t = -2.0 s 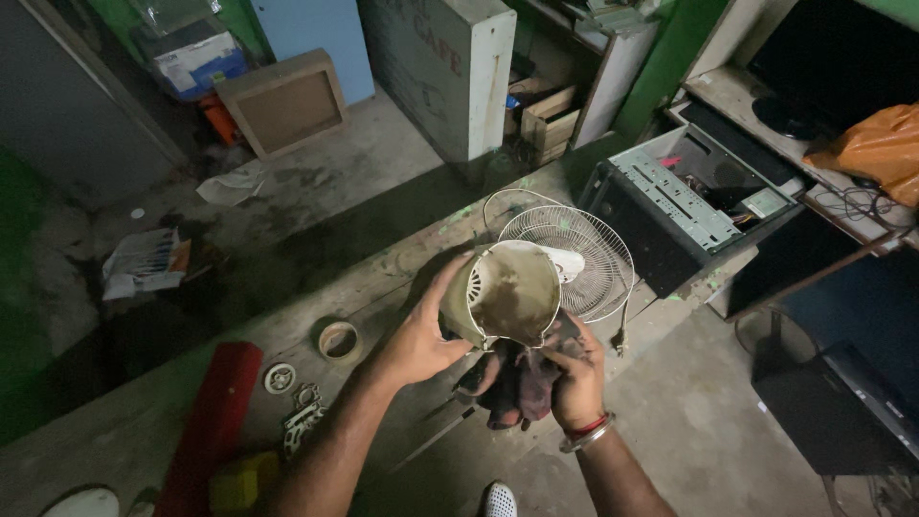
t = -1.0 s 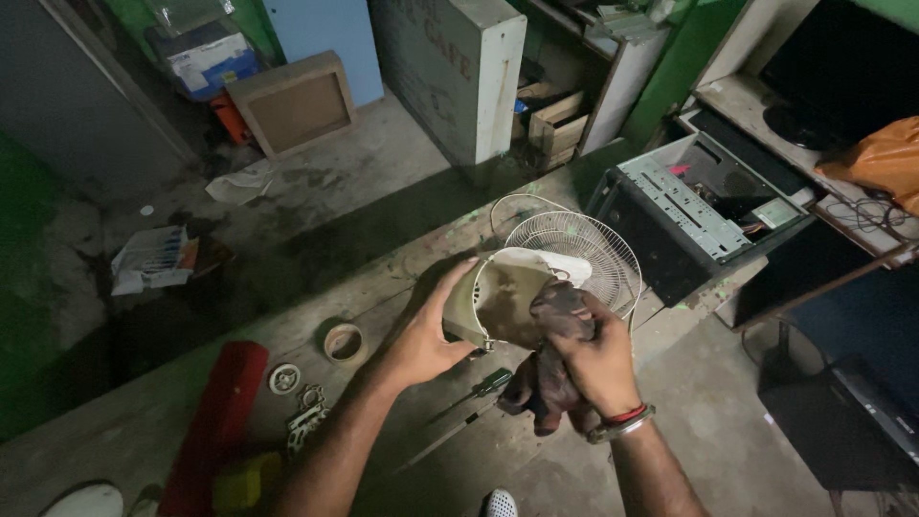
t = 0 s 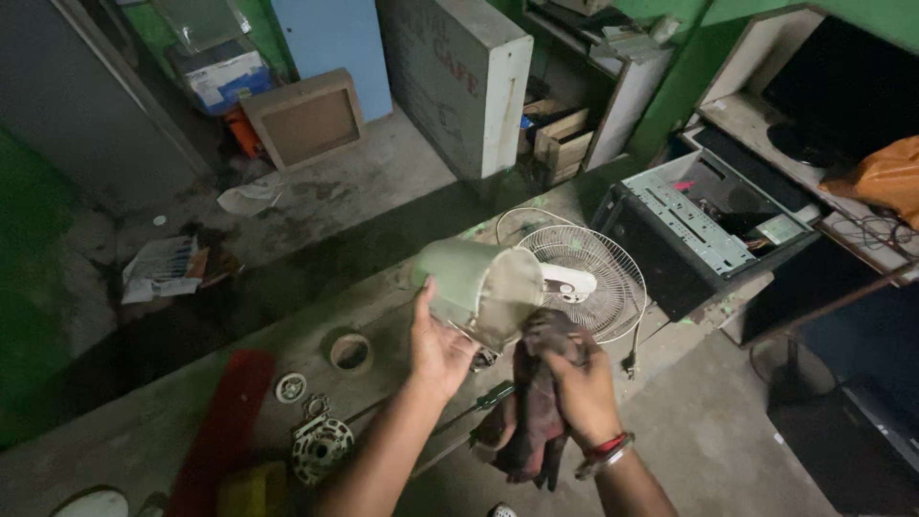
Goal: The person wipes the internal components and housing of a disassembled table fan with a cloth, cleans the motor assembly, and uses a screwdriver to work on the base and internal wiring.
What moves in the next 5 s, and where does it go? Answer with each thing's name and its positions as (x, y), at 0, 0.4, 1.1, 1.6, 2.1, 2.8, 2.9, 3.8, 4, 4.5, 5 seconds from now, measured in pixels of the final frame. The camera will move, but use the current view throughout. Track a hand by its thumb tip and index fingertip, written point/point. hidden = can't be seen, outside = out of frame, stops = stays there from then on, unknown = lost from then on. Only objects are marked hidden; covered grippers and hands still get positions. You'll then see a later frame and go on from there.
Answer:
white plastic fan motor housing: (480, 292) (482, 291) (518, 322) (522, 301) (478, 291) (474, 305) (476, 306) (419, 353) (405, 332) (354, 314) (334, 325)
dark dirty cloth: (531, 395) (570, 327) (510, 432) (530, 395) (560, 383) (565, 368) (565, 370) (562, 408) (560, 404) (555, 397) (538, 395)
left hand: (426, 284)/(458, 276) (450, 286)/(468, 276) (496, 317)/(472, 283) (497, 304)/(476, 278) (425, 282)/(454, 278) (420, 285)/(468, 275) (419, 285)/(469, 278) (435, 382)/(406, 343) (422, 359)/(379, 319) (306, 345)/(348, 324) (291, 364)/(337, 328)
right hand: (548, 353)/(550, 330) (563, 340)/(591, 323) (521, 366)/(517, 338) (537, 347)/(548, 317) (592, 372)/(577, 365) (594, 353)/(591, 344) (586, 351)/(590, 348) (577, 389)/(579, 385) (580, 384)/(584, 378) (578, 376)/(585, 373) (551, 374)/(559, 369)

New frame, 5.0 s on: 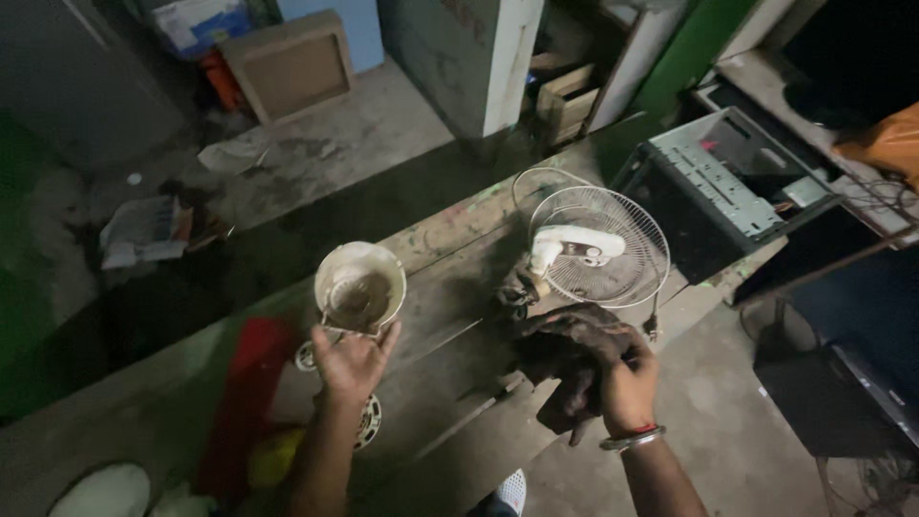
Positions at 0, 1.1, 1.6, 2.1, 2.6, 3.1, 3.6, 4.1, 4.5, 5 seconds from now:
white plastic fan motor housing: (360, 287) (296, 336) (302, 345) (270, 297) (300, 295) (309, 294) stops
dark dirty cloth: (574, 356) (432, 370) (471, 413) (514, 432) (514, 346) (499, 316) (493, 325) (460, 359) (327, 408) (179, 488)
left hand: (314, 328)/(358, 291) (287, 345)/(252, 353) (271, 351)/(271, 339) (272, 301)/(224, 301) (285, 307)/(255, 295) (316, 319)/(259, 285) (476, 347)/(460, 292) (404, 339)/(433, 331) (293, 392)/(295, 385) (226, 448)/(196, 437)
right hand: (589, 336)/(595, 330) (400, 441)/(397, 413) (501, 416)/(493, 406) (541, 440)/(533, 423) (534, 348)/(531, 320) (519, 325)/(514, 304) (500, 328)/(494, 301) (472, 384)/(485, 325) (452, 424)/(437, 372) (538, 384)/(535, 375)

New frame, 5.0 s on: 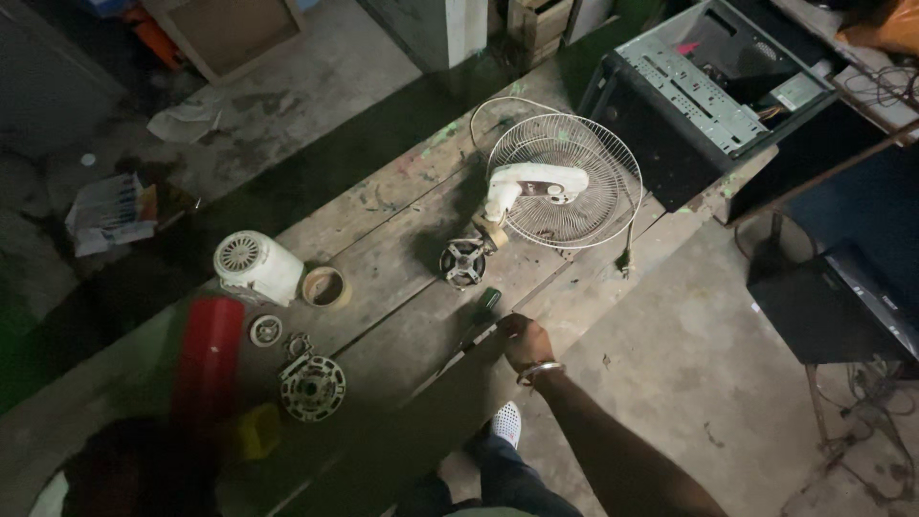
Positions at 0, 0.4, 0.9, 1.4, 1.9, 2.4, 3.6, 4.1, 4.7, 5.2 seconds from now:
dark dirty cloth: (136, 471) (188, 448) stops
white fan base with attached motor: (501, 203) (501, 203) (503, 199) (499, 186) (480, 183) (452, 201) stops
left hand: (185, 427)/(156, 419) (384, 316)/(358, 281) (465, 265)/(468, 253) (461, 237)/(456, 228) (457, 228)/(450, 223) (452, 266)/(443, 248) (433, 260)/(428, 252) (431, 263)/(425, 249) (440, 278)/(437, 269) (445, 283)/(439, 277)
right hand: (503, 332)/(501, 324) (500, 334)/(500, 324) (497, 344)/(500, 319) (495, 344)/(499, 323) (501, 349)/(502, 319) (500, 346)/(502, 322) (500, 347)/(503, 320) (497, 346)/(500, 322) (477, 284)/(482, 274) (469, 269)/(472, 262)

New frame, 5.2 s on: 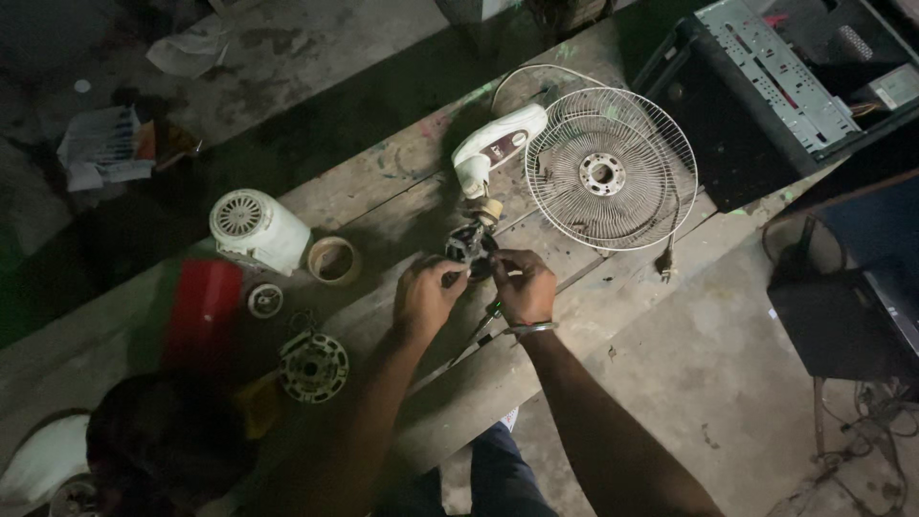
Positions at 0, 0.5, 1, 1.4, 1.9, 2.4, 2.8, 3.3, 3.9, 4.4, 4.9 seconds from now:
dark dirty cloth: (168, 444) (168, 444) (168, 444) (168, 444) (121, 477) outside outside outside outside outside hidden
tall red octagonal tin: (202, 319) (202, 319) (202, 319) (202, 319) (202, 319) (202, 319) (202, 319) (199, 336) (246, 270) (358, 334) (457, 329)
small blue foil packet: hidden hidden hidden hidden hidden (170, 450) (170, 450) (149, 451) (186, 289) (345, 343) (470, 344)
left hand: (466, 275)/(460, 267) (470, 275)/(461, 270) (451, 284)/(460, 265) (394, 291)/(391, 266) (179, 410)/(120, 403) outside outside (194, 476)/(165, 466) (176, 390)/(22, 331) (330, 406)/(258, 337) (469, 369)/(445, 306)
right hand: (495, 261)/(498, 254) (504, 274)/(500, 251) (497, 351)/(504, 314) (489, 342)/(494, 305) (377, 382)/(365, 339) (218, 430)/(198, 418) (165, 423)/(122, 415) (160, 393)/(110, 394) (164, 341)/(122, 306) (330, 396)/(315, 316) (474, 454)/(506, 365)

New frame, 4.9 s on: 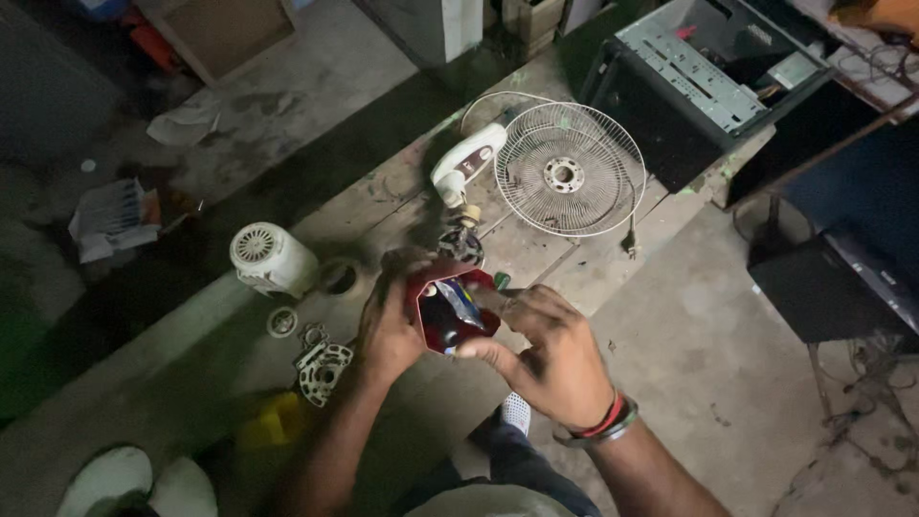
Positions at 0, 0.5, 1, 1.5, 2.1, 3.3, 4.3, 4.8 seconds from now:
tall red octagonal tin: (451, 304) (451, 276) (457, 269) (450, 261) (450, 272) (456, 245) (438, 304) (428, 328)
small blue foil packet: (458, 302) (487, 286) (589, 236) (520, 267) (430, 356) (434, 365) stops
left hand: (459, 323)/(432, 263) (444, 272)/(435, 231) (466, 268)/(445, 221) (475, 271)/(449, 216) (438, 256)/(426, 217) (461, 241)/(442, 202) (467, 332)/(450, 272) (459, 337)/(456, 312)
right hand: (460, 359)/(479, 291) (538, 332)/(528, 315) (640, 237)/(632, 226) (543, 268)/(533, 258) (440, 330)/(433, 325) (495, 311)/(495, 286) (482, 332)/(454, 328) (475, 357)/(467, 353)

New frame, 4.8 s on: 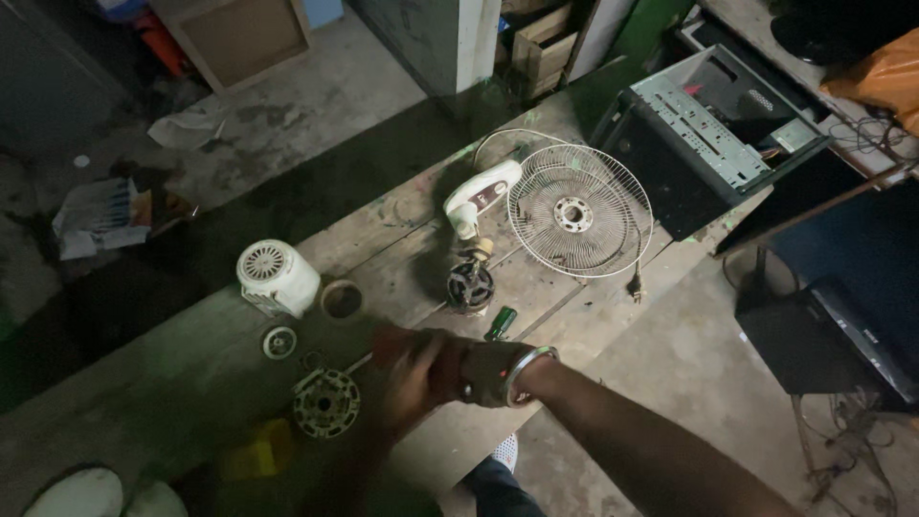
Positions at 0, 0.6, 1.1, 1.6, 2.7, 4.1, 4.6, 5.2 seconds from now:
tall red octagonal tin: (419, 359) (419, 358) (413, 361) (409, 354) (415, 350) (418, 323) (420, 320) (412, 325)
left hand: (455, 373)/(452, 347) (459, 387)/(447, 327) (464, 391)/(444, 331) (464, 381)/(442, 324) (455, 376)/(432, 321) (416, 311)/(396, 284) (414, 305)/(408, 306) (393, 316)/(400, 292)
right hand: (471, 395)/(462, 390) (458, 391)/(436, 383) (444, 382)/(434, 380) (448, 370)/(433, 359) (462, 354)/(458, 345) (427, 306)/(420, 292) (438, 319)/(435, 294) (440, 327)/(443, 314)

